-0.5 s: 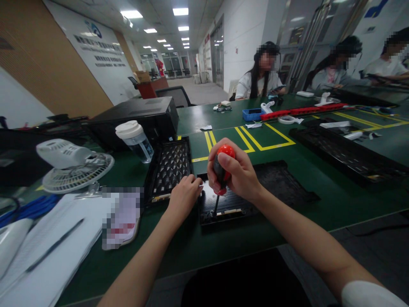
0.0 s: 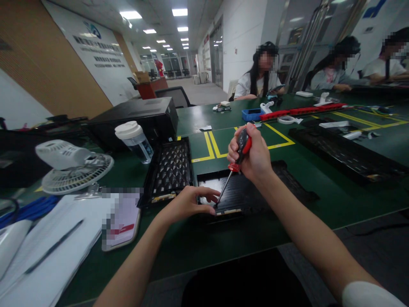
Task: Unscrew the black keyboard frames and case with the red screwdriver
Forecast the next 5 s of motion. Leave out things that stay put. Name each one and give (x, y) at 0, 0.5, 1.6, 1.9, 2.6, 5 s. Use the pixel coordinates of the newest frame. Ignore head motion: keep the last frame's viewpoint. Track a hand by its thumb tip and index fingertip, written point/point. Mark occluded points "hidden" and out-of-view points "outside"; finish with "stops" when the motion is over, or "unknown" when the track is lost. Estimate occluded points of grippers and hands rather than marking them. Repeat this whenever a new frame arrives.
red and black screwdriver: (238, 157) (236, 158) (233, 161) (227, 165) (222, 170) (210, 183)
left hand: (216, 210)/(221, 198) (217, 210)/(220, 203) (212, 204)/(217, 197) (201, 189)/(202, 187) (200, 193)/(204, 189) unknown
right hand: (253, 117)/(240, 135) (248, 121)/(237, 138) (238, 129)/(233, 141) (229, 135)/(226, 146) (219, 143)/(218, 153) (199, 165)/(194, 160)

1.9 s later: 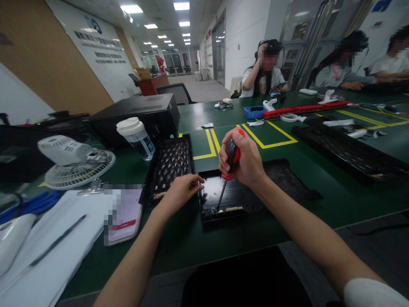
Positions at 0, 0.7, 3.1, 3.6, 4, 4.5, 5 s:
red and black screwdriver: (231, 162) (225, 166) (214, 180) (215, 180) (213, 180) (218, 176) (216, 177)
right hand: (233, 131)/(229, 143) (222, 139)/(221, 149) (203, 161)/(197, 156) (200, 176)/(208, 162) (213, 159)/(190, 160) (209, 169)/(214, 155) (216, 164)/(202, 157)

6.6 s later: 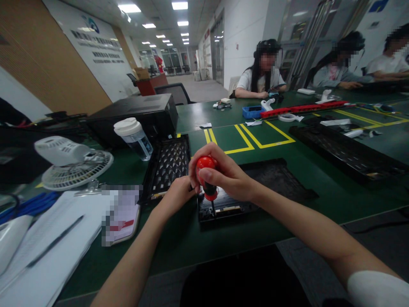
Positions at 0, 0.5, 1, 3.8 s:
right hand: (199, 175)/(195, 167) (204, 168)/(188, 164) (197, 183)/(209, 161) (195, 181)/(193, 163)

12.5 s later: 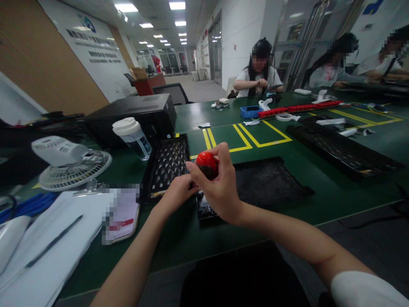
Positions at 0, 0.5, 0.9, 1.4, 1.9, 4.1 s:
red and black screwdriver: (207, 169) (207, 167) (212, 170) (402, 176) (383, 193) (401, 245)
black keyboard case: (251, 186) (251, 186) (251, 186) (251, 186) (254, 186) (222, 135)
black perforated keyboard frame: (339, 149) (339, 149) (339, 149) (339, 149) (339, 149) (322, 180)
left hand: (196, 185)/(198, 185) (196, 184)/(197, 188) (197, 187)/(200, 186) (226, 219)/(224, 204) (235, 212)/(231, 204) (282, 200)/(294, 185)
right hand: (187, 165)/(206, 163) (189, 162)/(205, 162) (193, 154)/(213, 152) (378, 143)/(402, 134) (361, 189)/(370, 186) (375, 246)/(360, 231)

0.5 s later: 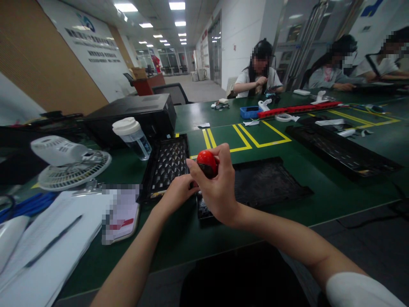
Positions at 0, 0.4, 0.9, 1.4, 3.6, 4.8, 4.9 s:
red and black screwdriver: (207, 167) (213, 170) (398, 175) (381, 192) (398, 243) (246, 259) (240, 258)
black keyboard case: (250, 186) (250, 186) (250, 186) (254, 186) (222, 135) stops
black perforated keyboard frame: (337, 149) (337, 149) (337, 149) (337, 149) (321, 180) (239, 184) (239, 184)
left hand: (196, 184)/(197, 187) (197, 187)/(200, 186) (226, 218)/(224, 204) (235, 212)/(231, 204) (281, 199)/(293, 185) (229, 233)/(234, 221) (221, 231)/(229, 217)
right hand: (189, 162)/(206, 162) (194, 153)/(213, 151) (375, 144)/(399, 135) (359, 189)/(368, 186) (372, 245)/(358, 230) (243, 248)/(231, 233) (235, 248)/(225, 232)

